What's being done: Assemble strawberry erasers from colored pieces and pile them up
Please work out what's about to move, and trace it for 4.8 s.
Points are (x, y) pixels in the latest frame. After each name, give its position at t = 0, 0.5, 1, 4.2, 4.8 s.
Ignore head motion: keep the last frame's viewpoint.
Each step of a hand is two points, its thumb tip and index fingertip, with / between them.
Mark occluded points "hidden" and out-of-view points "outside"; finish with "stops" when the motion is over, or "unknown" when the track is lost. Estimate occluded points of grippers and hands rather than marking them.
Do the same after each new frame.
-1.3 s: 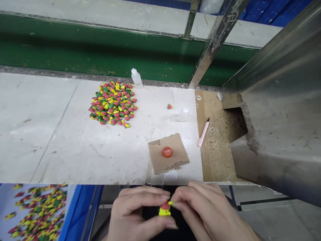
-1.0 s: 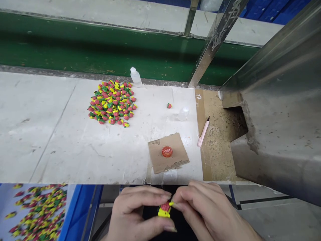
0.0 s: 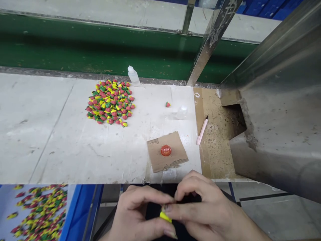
yellow and red strawberry eraser: (166, 214) (169, 214) (180, 222) (163, 112) (163, 112)
yellow and red strawberry eraser: (124, 124) (124, 124) (124, 124) (124, 134) (121, 134)
left hand: (183, 238)/(173, 197) outside/(170, 197) (185, 236)/(198, 211) (130, 134)/(126, 131) (126, 134)/(123, 131)
right hand: (178, 209)/(166, 216) (173, 225)/(168, 212) (183, 223)/(178, 228) unknown

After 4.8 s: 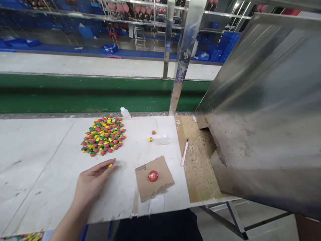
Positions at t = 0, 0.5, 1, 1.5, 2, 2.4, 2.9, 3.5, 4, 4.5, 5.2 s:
yellow and red strawberry eraser: (111, 165) (147, 205) (136, 200) (129, 197) (124, 195) (122, 196) (116, 199) (123, 214) (124, 215) (125, 213) (130, 212)
small yellow eraser piece: hidden (171, 231) (147, 230) (154, 194) (157, 176) (156, 178) (154, 180) (142, 225) (143, 224) (145, 219) (144, 218)
left hand: (116, 165)/(113, 162) (161, 232)/(170, 215) (145, 233)/(152, 221) (149, 225)/(157, 213) (131, 197)/(135, 192) (132, 202)/(130, 194) (124, 204)/(125, 191) (143, 237)/(133, 219) (147, 234)/(140, 216) (147, 236)/(139, 217) (146, 232)/(139, 213)

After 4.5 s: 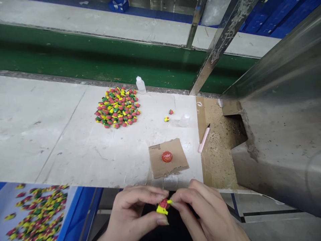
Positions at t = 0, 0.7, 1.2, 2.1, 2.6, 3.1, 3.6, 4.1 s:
yellow and red strawberry eraser: (162, 207) (163, 202) (164, 202) (166, 213) (172, 217) (176, 220) (186, 223) (180, 212)
left hand: (175, 221)/(166, 201) (171, 215)/(163, 195) (168, 214)/(162, 194) (174, 231)/(170, 205) (174, 237)/(167, 202) (176, 236)/(169, 201) outside/(191, 213) (183, 228)/(189, 206)
right hand: (178, 202)/(173, 208) (176, 201)/(171, 207) (178, 197)/(172, 204) (179, 205)/(171, 217) (175, 229)/(173, 214) (180, 229)/(174, 222) (194, 231)/(186, 231) (186, 215)/(181, 227)

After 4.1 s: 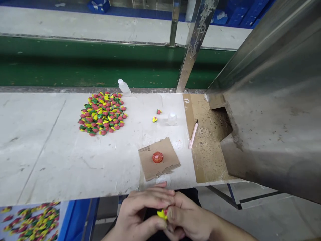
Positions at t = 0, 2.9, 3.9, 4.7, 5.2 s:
yellow and red strawberry eraser: (163, 214) (154, 125) stops
yellow and red strawberry eraser: hidden (124, 130) hidden hidden (125, 177)
small yellow eraser piece: hidden (219, 218) (161, 216) (166, 172) (167, 159)
left hand: (168, 229)/(172, 206) (127, 131)/(126, 129) (159, 223)/(167, 213) (161, 207)/(166, 201) (132, 175)/(136, 166)
right hand: (169, 216)/(169, 228) (216, 210)/(218, 203) (164, 216)/(165, 200) (161, 200)/(163, 203) (171, 160)/(170, 162)

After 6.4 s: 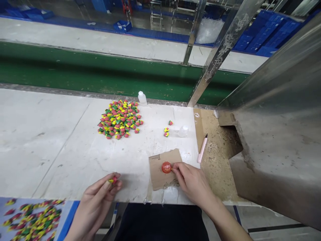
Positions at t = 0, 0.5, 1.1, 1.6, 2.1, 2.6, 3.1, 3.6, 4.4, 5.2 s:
yellow and red strawberry eraser: (113, 180) (154, 212) (166, 217) (166, 217) (167, 216) (170, 219) (170, 220) (174, 224) outside outside
small yellow eraser piece: (172, 167) (175, 210) (171, 212) (172, 214) (172, 214) hidden hidden hidden hidden hidden
left hand: (112, 180)/(112, 175) (154, 227)/(152, 201) (176, 229)/(170, 213) (173, 232)/(167, 208) (172, 230)/(167, 205) (178, 235)/(174, 211) (177, 238)/(172, 210) (176, 230)/(171, 200) outside outside/(203, 239)
right hand: (175, 168)/(173, 172) (178, 203)/(177, 211) (173, 211)/(173, 222) (178, 211)/(174, 220) (179, 214)/(176, 221) (178, 221)/(175, 225) (183, 215)/(173, 222) (178, 230)/(174, 223) outside outside

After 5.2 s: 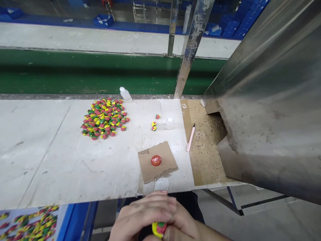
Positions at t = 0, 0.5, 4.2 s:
yellow and red strawberry eraser: (160, 229) (160, 218) (150, 131)
left hand: outside/(177, 220) (160, 232)/(173, 223) (158, 197)/(162, 190)
right hand: outside/(139, 236) (158, 229)/(158, 226) unknown

